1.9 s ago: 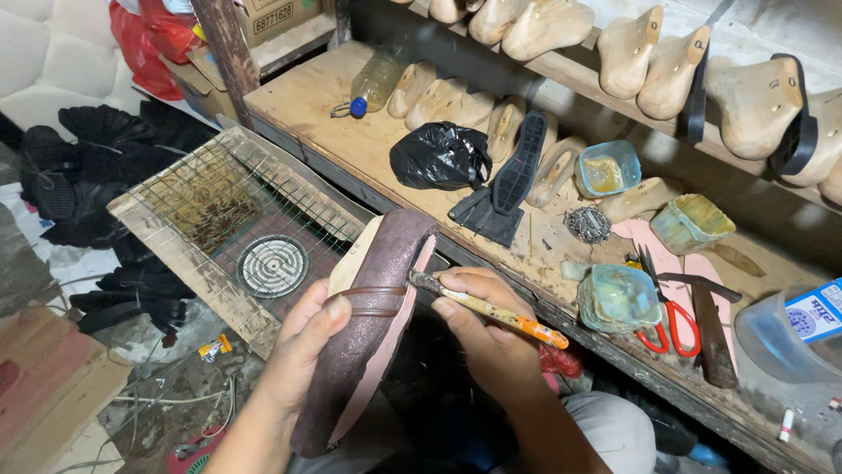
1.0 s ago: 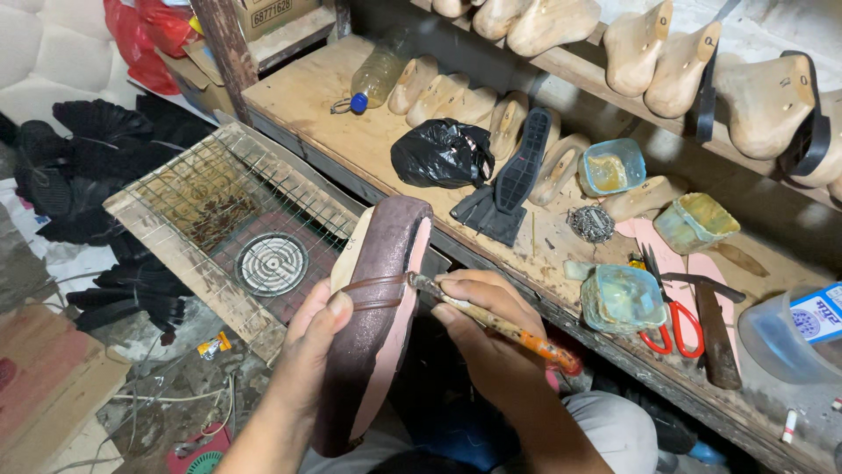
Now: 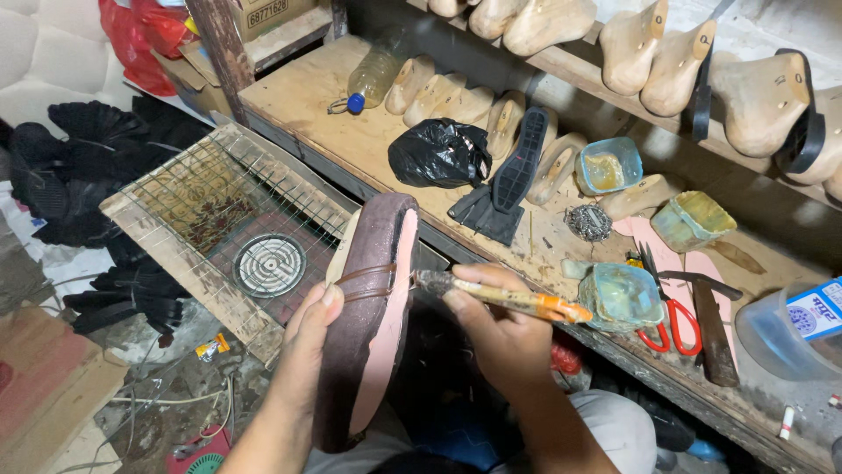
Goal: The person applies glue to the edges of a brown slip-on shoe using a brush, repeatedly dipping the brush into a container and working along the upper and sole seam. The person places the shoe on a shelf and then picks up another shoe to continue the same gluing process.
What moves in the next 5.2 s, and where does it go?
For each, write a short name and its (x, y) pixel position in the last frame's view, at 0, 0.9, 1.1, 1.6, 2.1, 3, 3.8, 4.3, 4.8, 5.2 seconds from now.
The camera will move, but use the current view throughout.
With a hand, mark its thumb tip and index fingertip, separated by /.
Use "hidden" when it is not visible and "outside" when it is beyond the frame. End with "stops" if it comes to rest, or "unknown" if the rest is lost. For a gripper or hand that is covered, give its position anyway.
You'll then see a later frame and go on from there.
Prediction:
brown slip-on shoe on a wooden last: (368, 319) (366, 301) (362, 301) (369, 305) (370, 301) (375, 305) (375, 292) (378, 277) stops
glue brush with orange-tipped handle: (503, 296) (478, 312) (485, 314) (484, 311) (490, 319) (491, 319) (476, 339) (494, 305) (481, 323) (478, 327)
left hand: (336, 286)/(364, 285) (336, 277)/(356, 275) (335, 271)/(358, 264) (344, 275)/(363, 259) (346, 274)/(362, 259) (347, 277)/(369, 261) (346, 276)/(363, 251) (341, 264)/(369, 239) (343, 270)/(362, 238) (342, 264)/(361, 238)
right hand: (452, 299)/(456, 273) (428, 312)/(438, 290) (434, 312)/(441, 285) (435, 313)/(441, 285) (438, 325)/(440, 300) (439, 314)/(444, 288) (427, 331)/(431, 306) (443, 306)/(452, 279) (430, 314)/(438, 284) (425, 320)/(433, 291)

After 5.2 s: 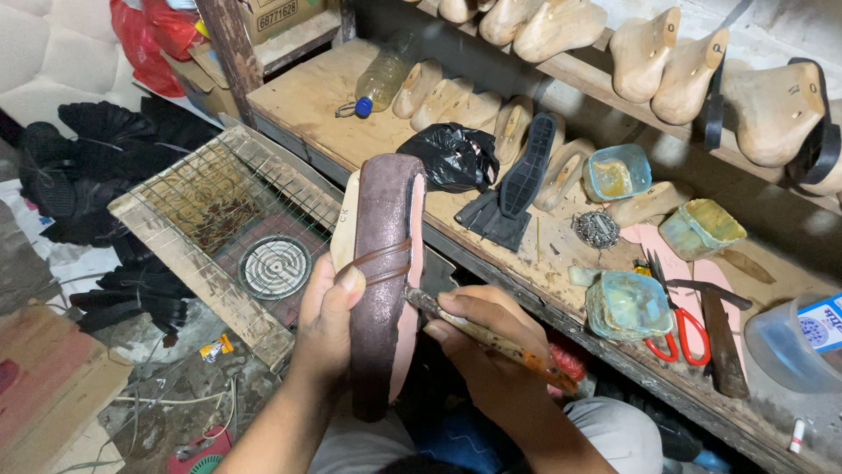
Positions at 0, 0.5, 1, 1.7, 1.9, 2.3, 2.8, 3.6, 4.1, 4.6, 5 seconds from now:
brown slip-on shoe on a wooden last: (383, 283) (379, 278) (379, 284) (399, 290) (398, 289) (393, 290) (397, 294) (387, 293) (368, 313) (308, 293) (315, 316)
glue brush with orange-tipped handle: (491, 338) (482, 353) (477, 385) (503, 355) (498, 360) (488, 373) (506, 346) (485, 387) (602, 327) (658, 283) (652, 285)
left hand: (353, 273)/(371, 246) (351, 266)/(366, 242) (357, 260)/(367, 247) (382, 270)/(391, 246) (381, 267)/(388, 243) (376, 263)/(379, 246) (378, 275)/(387, 246) (374, 266)/(375, 251) (392, 258)/(414, 264) (300, 323)/(319, 283) (344, 357)/(347, 318)
right hand: (436, 331)/(445, 302) (430, 345)/(438, 317) (424, 381)/(433, 349) (453, 347)/(463, 318) (451, 354)/(458, 323) (438, 365)/(445, 334) (453, 340)/(462, 315) (431, 377)/(439, 344) (557, 322)/(568, 303) (639, 288)/(656, 284) (634, 295)/(641, 290)

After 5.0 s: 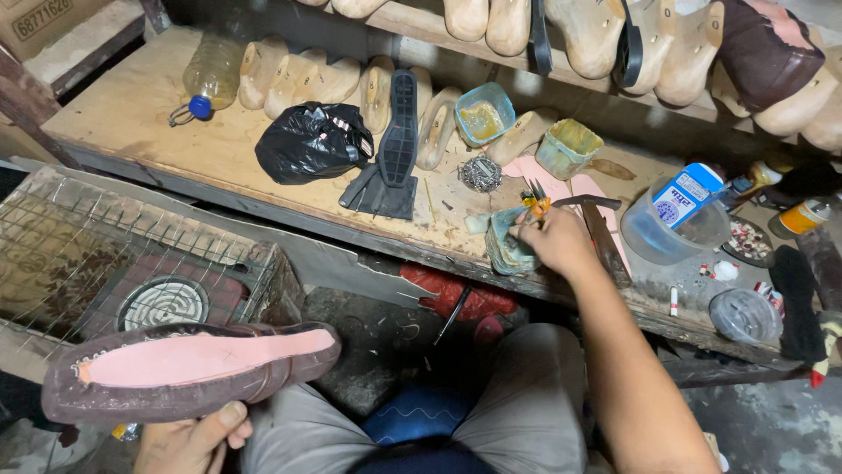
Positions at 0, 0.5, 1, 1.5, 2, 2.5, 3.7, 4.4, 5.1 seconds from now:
brown slip-on shoe on a wooden last: (188, 370) (248, 341) (241, 335) (314, 311) (292, 310) (295, 319) (299, 326) (301, 324) (295, 318)
glue brush with orange-tipped handle: (531, 216) (564, 219) (555, 259) (568, 181) (440, 339) (450, 341) (447, 329) (453, 336) (439, 365)
left hand: (238, 401)/(233, 355) (247, 374)/(276, 324) (311, 354)/(278, 305) (365, 309)/(281, 255) (335, 319)/(240, 291) (336, 325)/(245, 308) (339, 334)/(255, 310) (338, 333)/(261, 308) (334, 343)/(262, 296)
right hand: (519, 230)/(525, 223) (548, 218)/(551, 229) (547, 248)/(532, 259) (592, 172)/(555, 173) (400, 358)/(404, 329) (403, 358)/(405, 327) (400, 342)/(403, 312) (403, 349)/(406, 322) (387, 372)/(389, 345)

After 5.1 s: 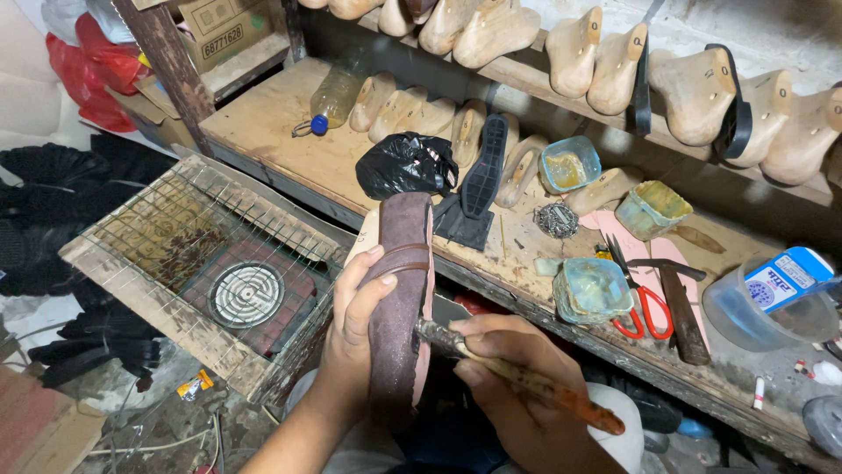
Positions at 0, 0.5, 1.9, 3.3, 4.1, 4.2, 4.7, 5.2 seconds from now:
glue brush with orange-tipped handle: (517, 375) (523, 348) (461, 391) (514, 346) (516, 381) (521, 362) (513, 366) (517, 358)
right hand: (466, 372)/(475, 347) (476, 350)/(485, 327) (438, 386)/(455, 364) (474, 352)/(479, 328) (472, 383)/(474, 358) (478, 366)/(480, 341) (469, 370)/(474, 343) (472, 360)/(477, 335)

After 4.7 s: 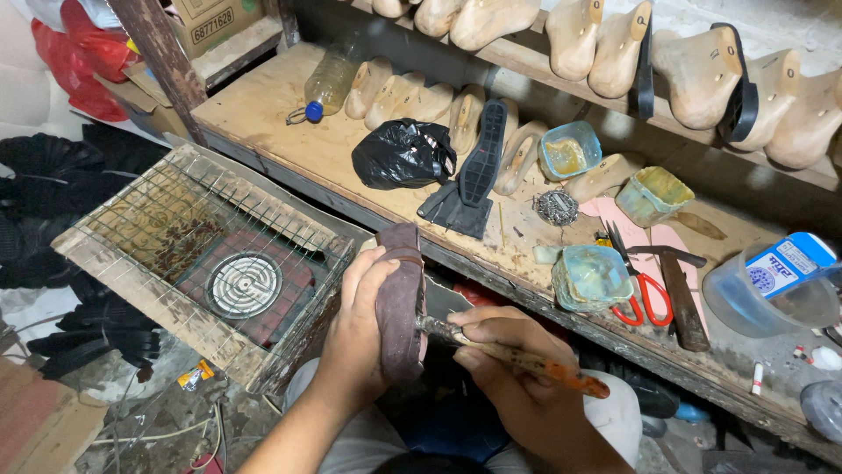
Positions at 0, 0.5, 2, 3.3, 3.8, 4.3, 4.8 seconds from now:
brown slip-on shoe on a wooden last: (400, 303) (403, 307) (395, 304) (402, 308) (400, 312) (411, 320) (413, 322)
glue brush with orange-tipped handle: (510, 355) (515, 348) (506, 370) (509, 358) (506, 369) (512, 315) (522, 331)
left hand: (424, 336)/(390, 260) (422, 335)/(393, 262) (413, 335)/(382, 257) (420, 332)/(393, 261) (415, 332)/(391, 261) (431, 350)/(404, 273) (431, 358)/(409, 279)
right hand: (466, 360)/(471, 332) (469, 350)/(475, 324) (460, 370)/(458, 346) (464, 358)/(470, 334) (457, 364)/(465, 343) (478, 316)/(480, 301) (485, 330)/(493, 310)

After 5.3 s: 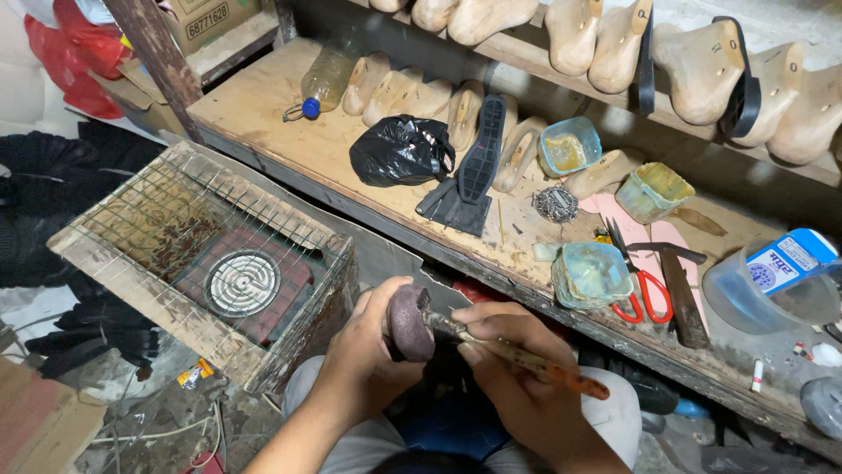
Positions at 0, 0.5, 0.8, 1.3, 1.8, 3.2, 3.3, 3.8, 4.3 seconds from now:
glue brush with orange-tipped handle: (513, 355) (521, 344) (518, 349) (517, 353) (511, 350) (502, 371) (500, 370) (510, 337) (531, 332)
left hand: (426, 360)/(408, 277) (427, 361)/(413, 283) (423, 365)/(409, 284) (421, 372)/(410, 288) (424, 377)/(413, 291) (429, 372)/(415, 295) (431, 371)/(418, 291) (422, 373)/(411, 286) (424, 340)/(397, 270)
right hand: (474, 354)/(479, 333) (477, 345)/(482, 324) (472, 347)/(477, 326) (472, 351)/(477, 330) (468, 351)/(473, 329) (461, 364)/(462, 342) (458, 365)/(462, 344) (471, 344)/(475, 322) (492, 336)/(504, 316)

